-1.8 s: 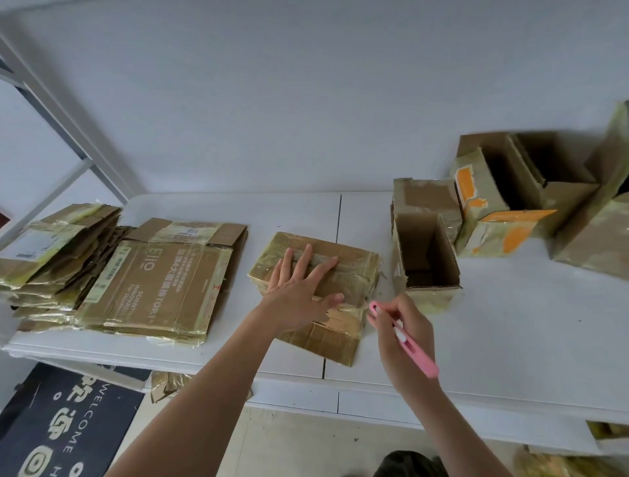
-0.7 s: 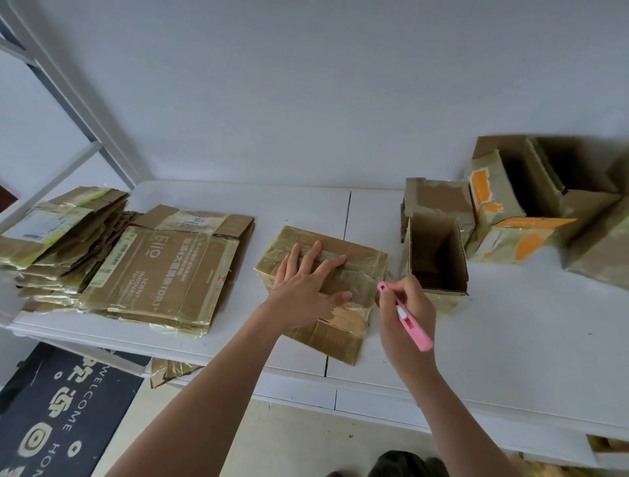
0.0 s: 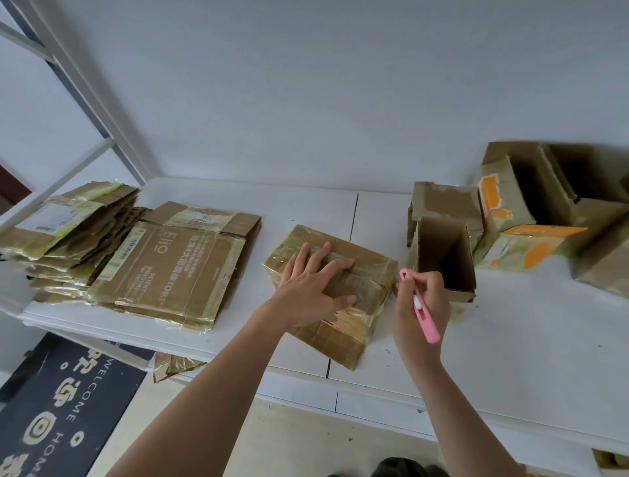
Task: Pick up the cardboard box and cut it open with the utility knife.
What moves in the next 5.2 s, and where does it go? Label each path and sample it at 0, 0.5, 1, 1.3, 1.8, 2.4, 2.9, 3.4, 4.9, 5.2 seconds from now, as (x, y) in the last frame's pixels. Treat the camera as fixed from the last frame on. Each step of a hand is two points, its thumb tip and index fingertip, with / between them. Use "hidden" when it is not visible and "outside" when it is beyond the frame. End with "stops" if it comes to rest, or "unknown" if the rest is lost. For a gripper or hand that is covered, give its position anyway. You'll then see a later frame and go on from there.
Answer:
medium taped cardboard box: (332, 287) (332, 288) (332, 287) (331, 287) (330, 288) (316, 308) (322, 304) (314, 305) (312, 308) (318, 305)
pink utility knife: (421, 307) (409, 333) (418, 313) (417, 309) (412, 358) (398, 336) (434, 316) (413, 311) (452, 345) (501, 388)
left hand: (353, 297)/(354, 259) (354, 297)/(354, 259) (354, 296)/(353, 258) (353, 296)/(353, 259) (353, 296)/(353, 258) (307, 291)/(300, 257) (331, 319)/(353, 267) (338, 319)/(344, 289) (336, 318)/(343, 293) (319, 321)/(360, 283)
right hand: (406, 275)/(405, 281) (388, 300)/(387, 308) (404, 282)/(402, 286) (400, 280)/(399, 286) (389, 319)/(389, 330) (378, 300)/(376, 302) (406, 283)/(405, 283) (389, 282)/(388, 283) (409, 324)/(404, 331) (475, 350)/(475, 346)

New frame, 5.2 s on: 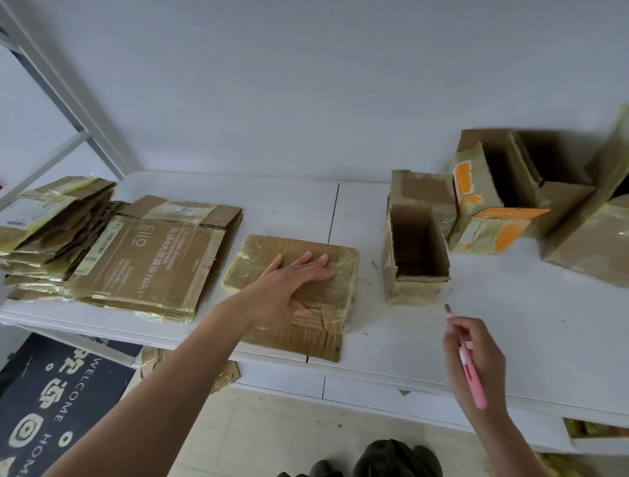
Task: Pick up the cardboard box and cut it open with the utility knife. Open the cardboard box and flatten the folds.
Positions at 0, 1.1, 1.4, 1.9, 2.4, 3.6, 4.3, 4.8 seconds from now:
medium taped cardboard box: (295, 291) (267, 281) (265, 280) (267, 281) (277, 281) (275, 224) (279, 241) (283, 264)
pink utility knife: (467, 361) (458, 315) stops
left hand: (297, 306)/(335, 268) (271, 282)/(241, 245) (264, 289)/(241, 250) (264, 288)/(241, 249) (270, 283)/(244, 247) (263, 285)/(231, 257) (244, 258)/(175, 245) (187, 311)/(216, 286)
right hand: (445, 328)/(445, 324) (294, 269)/(300, 256) (269, 279)/(295, 265) (283, 270)/(302, 269) (305, 273)/(312, 259) (310, 232)/(367, 197) (335, 229)/(339, 163) (358, 270)/(305, 259)

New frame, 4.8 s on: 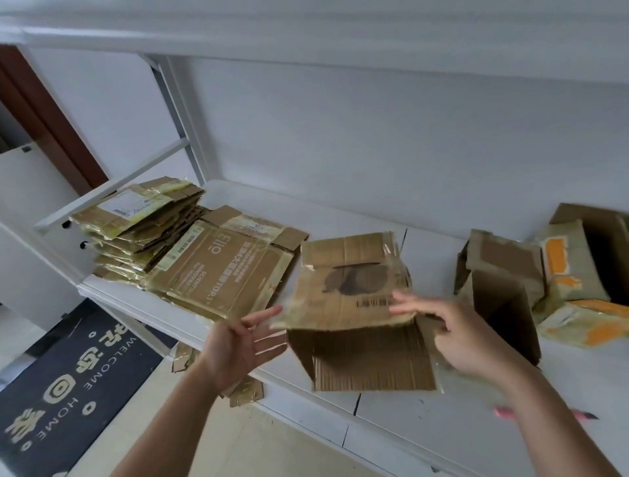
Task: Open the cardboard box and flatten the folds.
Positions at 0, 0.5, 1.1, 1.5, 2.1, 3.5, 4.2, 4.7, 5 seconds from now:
medium taped cardboard box: (358, 310) (351, 310) (375, 294) (388, 276) (371, 353) (234, 250) (235, 272) (229, 259) (229, 259)
left hand: (253, 333)/(282, 313) (310, 316)/(307, 295) (335, 288)/(315, 269) (322, 299)/(330, 242) (311, 385)/(346, 376) (201, 287)/(160, 262) (225, 305)/(219, 283) (288, 286)/(283, 256) (388, 313)/(379, 282)
right hand: (435, 336)/(386, 312) (405, 290)/(417, 277) (440, 267)/(433, 268) (435, 295)/(447, 266) (384, 350)/(386, 316) (269, 257)/(284, 231) (254, 296)/(254, 272) (325, 281)/(327, 260) (424, 319)/(437, 295)

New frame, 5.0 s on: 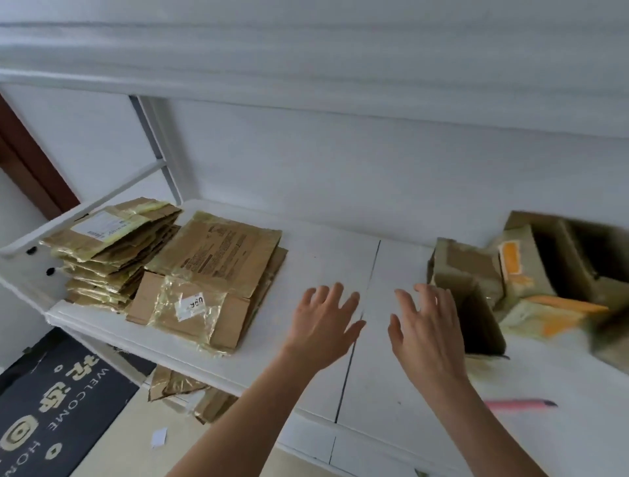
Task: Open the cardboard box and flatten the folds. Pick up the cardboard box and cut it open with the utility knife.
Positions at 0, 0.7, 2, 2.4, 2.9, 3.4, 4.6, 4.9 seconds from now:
small taped cardboard box: (476, 325) (366, 318) (366, 358) (373, 360) (373, 360) (368, 345) stops
pink utility knife: (517, 404) (517, 404) (408, 316) (399, 330) (401, 349) (495, 394) (452, 378) (448, 392)
left hand: (363, 318)/(355, 289) (368, 288)/(362, 268) (376, 354)/(377, 329) (367, 355)/(358, 324) (364, 368)/(359, 327) (378, 367)/(366, 328) (387, 356)/(378, 321) (386, 354)/(378, 321)
right hand: (397, 322)/(407, 299) (434, 320)/(439, 300) (394, 303)/(389, 296) (377, 319)/(379, 322) (376, 342)/(380, 346) (455, 367)/(465, 374) (434, 347)/(434, 358) (427, 363)/(429, 371)

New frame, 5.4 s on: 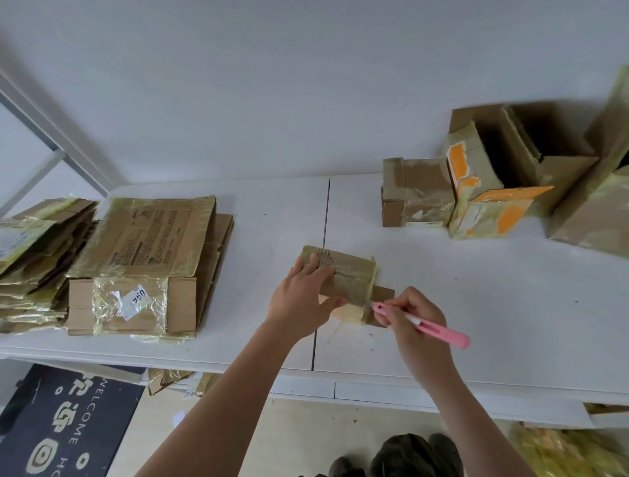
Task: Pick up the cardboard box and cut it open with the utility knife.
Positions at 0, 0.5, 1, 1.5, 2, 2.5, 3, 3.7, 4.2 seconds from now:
small taped cardboard box: (343, 284) (325, 296) (333, 305) (327, 310) (327, 312) (327, 312) (326, 310) (302, 303) (301, 305)
pink utility knife: (420, 324) (390, 326) (403, 297) (408, 311) (409, 321) (412, 335) (447, 319) (454, 309) (454, 309)
left hand: (344, 296)/(332, 264) (296, 283)/(291, 269) (324, 307)/(322, 268) (326, 319)/(329, 278) (326, 316)/(330, 278) (326, 317)/(330, 278) (320, 314)/(330, 281) (293, 294)/(273, 281) (289, 296)/(273, 286)
right hand: (384, 306)/(389, 317) (362, 300)/(364, 307) (380, 272)/(380, 276) (381, 287)/(382, 295) (381, 300)/(380, 306) (383, 316)/(384, 324) (437, 303)/(434, 297) (317, 295)/(315, 269) (303, 283)/(309, 265)

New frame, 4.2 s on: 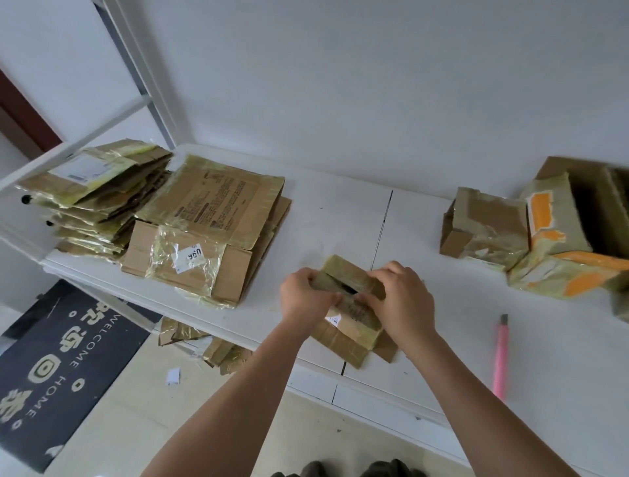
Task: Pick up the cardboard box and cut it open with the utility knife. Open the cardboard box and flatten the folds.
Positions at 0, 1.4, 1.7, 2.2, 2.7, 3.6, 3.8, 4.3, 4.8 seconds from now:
small taped cardboard box: (350, 309) (369, 308) (361, 304) (352, 285) (355, 295) (340, 311) (342, 310) (345, 306) (249, 216)
left hand: (339, 297)/(327, 283) (347, 314)/(357, 299) (332, 319)/(344, 313) (326, 289)/(309, 264) (317, 290)/(315, 254) (309, 312)/(296, 290) (315, 309)/(319, 281) (307, 289)/(306, 278) (197, 224)/(183, 221)
right hand: (357, 288)/(366, 272) (395, 309)/(395, 282) (404, 310)/(396, 293) (394, 272)/(397, 269) (363, 297)/(398, 273) (349, 329)/(355, 297) (350, 330)/(355, 298) (353, 328)/(357, 296) (290, 224)/(331, 194)

